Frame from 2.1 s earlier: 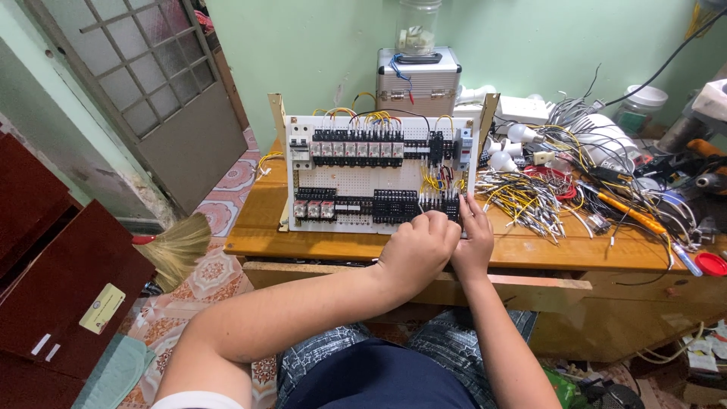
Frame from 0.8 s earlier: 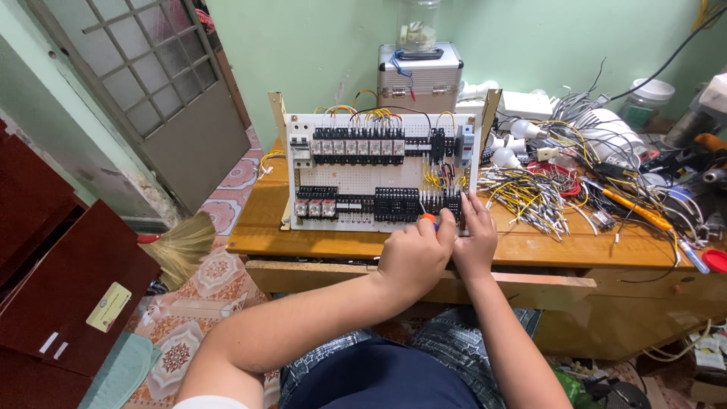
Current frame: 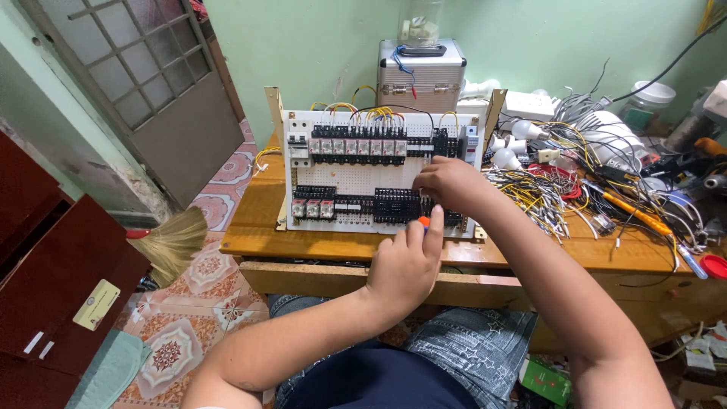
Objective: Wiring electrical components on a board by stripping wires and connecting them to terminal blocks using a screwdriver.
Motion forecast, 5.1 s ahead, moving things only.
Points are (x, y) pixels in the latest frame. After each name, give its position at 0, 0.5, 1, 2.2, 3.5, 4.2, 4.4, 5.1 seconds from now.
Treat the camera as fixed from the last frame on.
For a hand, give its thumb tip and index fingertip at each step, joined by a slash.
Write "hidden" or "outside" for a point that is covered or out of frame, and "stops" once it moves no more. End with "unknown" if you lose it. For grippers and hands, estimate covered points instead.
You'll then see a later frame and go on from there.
orange and blue screwdriver: (424, 222) (423, 222) (422, 222) (426, 228) hidden hidden hidden (391, 200)
short yellow wire with white ends: hidden hidden hidden (437, 169) hidden hidden hidden (440, 192)
left hand: (437, 246)/(439, 208) (442, 243)/(427, 208) (449, 249)/(440, 207) (435, 250)/(450, 222) (429, 173)/(437, 153) (442, 159)/(445, 158) (441, 167)/(451, 131) (393, 200)/(412, 176)
right hand: (418, 193)/(416, 189) (424, 197)/(421, 195) (425, 196)/(418, 192) (455, 168)/(444, 171) (431, 181)/(433, 182) (425, 183)/(433, 171) (426, 185)/(433, 175) (448, 209)/(450, 208)

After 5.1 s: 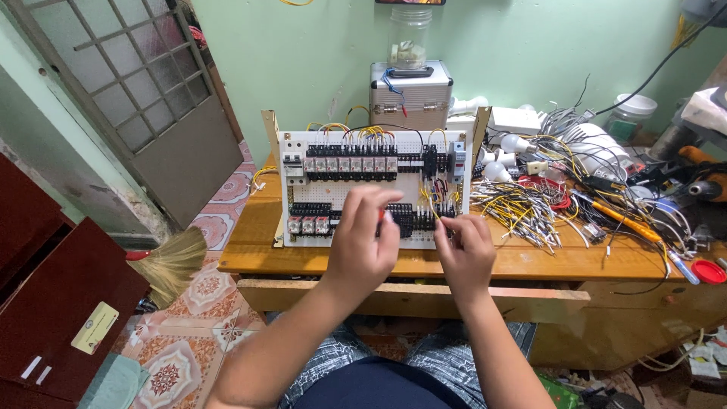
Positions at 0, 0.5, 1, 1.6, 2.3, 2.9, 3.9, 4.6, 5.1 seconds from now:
orange and blue screwdriver: (382, 216) (369, 273) (355, 294) (348, 280) (367, 322) (356, 304) (344, 310) (339, 323) (356, 328)
short yellow wire with white ends: (432, 207) (405, 273) (408, 282) (379, 299) (385, 302) (400, 291) (386, 314) (388, 323) (392, 310)
left hand: (384, 215)/(401, 193) (397, 260)/(399, 260) (386, 281)/(381, 274) (379, 266)/(378, 263) (369, 275)/(374, 276) (386, 295)/(388, 286) (378, 298)/(382, 295) (373, 313)/(377, 308) (367, 287)/(376, 288)
right hand: (440, 223)/(442, 222) (411, 280)/(415, 276) (422, 292)/(426, 266) (396, 317)/(386, 309) (395, 324)/(396, 317) (418, 303)/(409, 291) (399, 325)/(397, 316) (403, 327)/(400, 321) (410, 325)/(418, 321)

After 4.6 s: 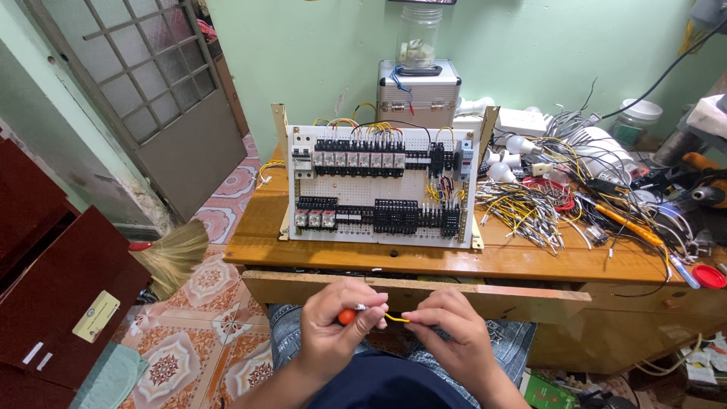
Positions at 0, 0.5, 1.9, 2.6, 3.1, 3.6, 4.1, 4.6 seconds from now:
orange and blue screwdriver: (346, 317) (361, 323) (364, 299) (404, 201) (416, 172) (425, 181) hidden hidden
left hand: (381, 308)/(385, 303) (374, 283)/(382, 285) (357, 264)/(364, 246) (395, 197)/(391, 178) (421, 178)/(416, 160) (428, 180)/(429, 165) (428, 182)/(439, 170) (436, 172)/(436, 170)
right hand: (408, 324)/(406, 317) (415, 321)/(424, 318) (540, 204)/(541, 203) (444, 197)/(445, 193) (422, 187)/(427, 188) (427, 186)/(427, 193) (431, 184)/(429, 194) (430, 186)/(433, 193)

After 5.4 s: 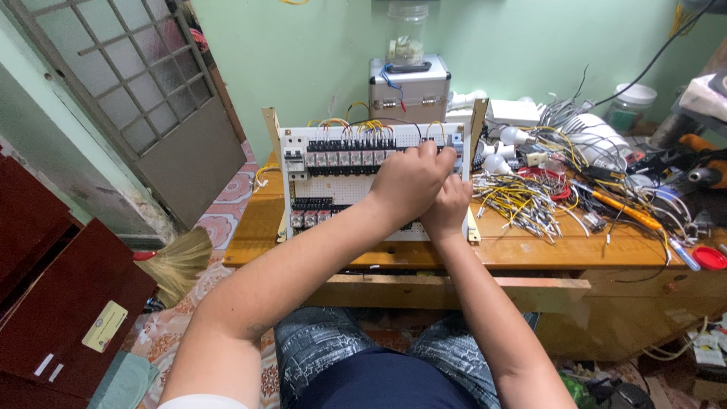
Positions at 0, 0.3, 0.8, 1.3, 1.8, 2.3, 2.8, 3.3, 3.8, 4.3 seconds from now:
orange and blue screwdriver: hidden hidden hidden (423, 181) (375, 251) (334, 280) (347, 278) (382, 246) (383, 244) (398, 240)
left hand: (440, 164)/(439, 158) (441, 166)/(435, 149) (432, 167)/(446, 146) (422, 193)/(438, 176) (365, 261)/(359, 247) (318, 286)/(314, 276) (335, 288)/(323, 270) (380, 253)/(368, 238) (383, 252)/(374, 234) (405, 251)/(395, 239)
right hand: (429, 182)/(433, 192) (426, 178)/(432, 189) (423, 184)/(427, 192) (431, 194)/(432, 193) (421, 188)/(418, 187) (421, 209)/(417, 208) (427, 179)/(429, 169) (422, 204)/(416, 183) (455, 178)/(423, 180) (423, 214)/(415, 192)

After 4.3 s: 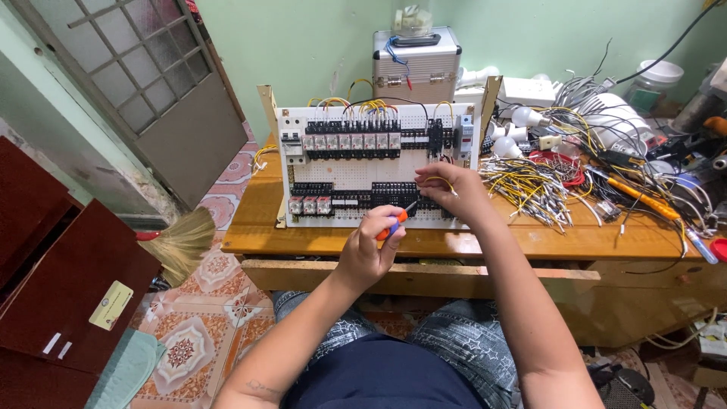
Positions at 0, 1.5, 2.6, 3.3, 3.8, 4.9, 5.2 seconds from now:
orange and blue screwdriver: (396, 222) (433, 218) hidden (434, 217) (387, 266) (382, 295) (386, 298)
short yellow wire with white ends: (437, 178) (434, 175) hidden (443, 164) (407, 255) (420, 274) (431, 288)
left hand: (403, 233)/(394, 221) (443, 233)/(463, 215) (447, 234)/(461, 203) (440, 224)/(446, 207) (411, 265)/(419, 239) (406, 287)/(406, 287) (416, 299)/(415, 291)
right hand: (424, 195)/(417, 172) (422, 189)/(416, 170) (420, 186)/(411, 175) (435, 181)/(440, 160) (420, 260)/(412, 253) (413, 293)/(414, 284) (429, 292)/(428, 287)

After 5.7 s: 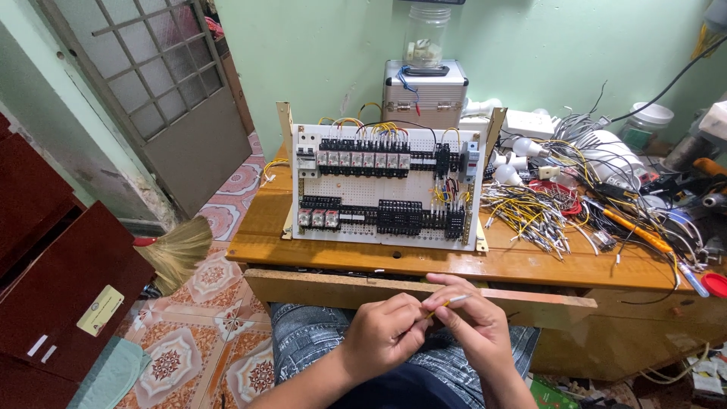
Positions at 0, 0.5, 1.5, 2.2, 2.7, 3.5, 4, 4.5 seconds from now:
orange and blue screwdriver: (400, 320) (405, 325) (404, 328) (410, 340) (409, 342) (403, 337) (406, 342) (376, 311)
short yellow wire with white ends: (437, 309) (441, 310) (447, 316) (463, 324) (463, 331) (450, 313) (462, 318) hidden
left hand: (425, 325)/(423, 327) (431, 321)/(430, 335) (430, 323)/(435, 326) (438, 337)/(445, 339) (437, 340)/(444, 343) (431, 334)/(432, 335) (432, 339)/(434, 341) (396, 310)/(401, 290)
right hand: (437, 309)/(431, 313) (454, 302)/(441, 309) (478, 313)/(457, 310) (497, 312)/(476, 310) (496, 325)/(482, 323) (436, 328)/(437, 319) (446, 325)/(450, 318) (542, 205)/(542, 199)

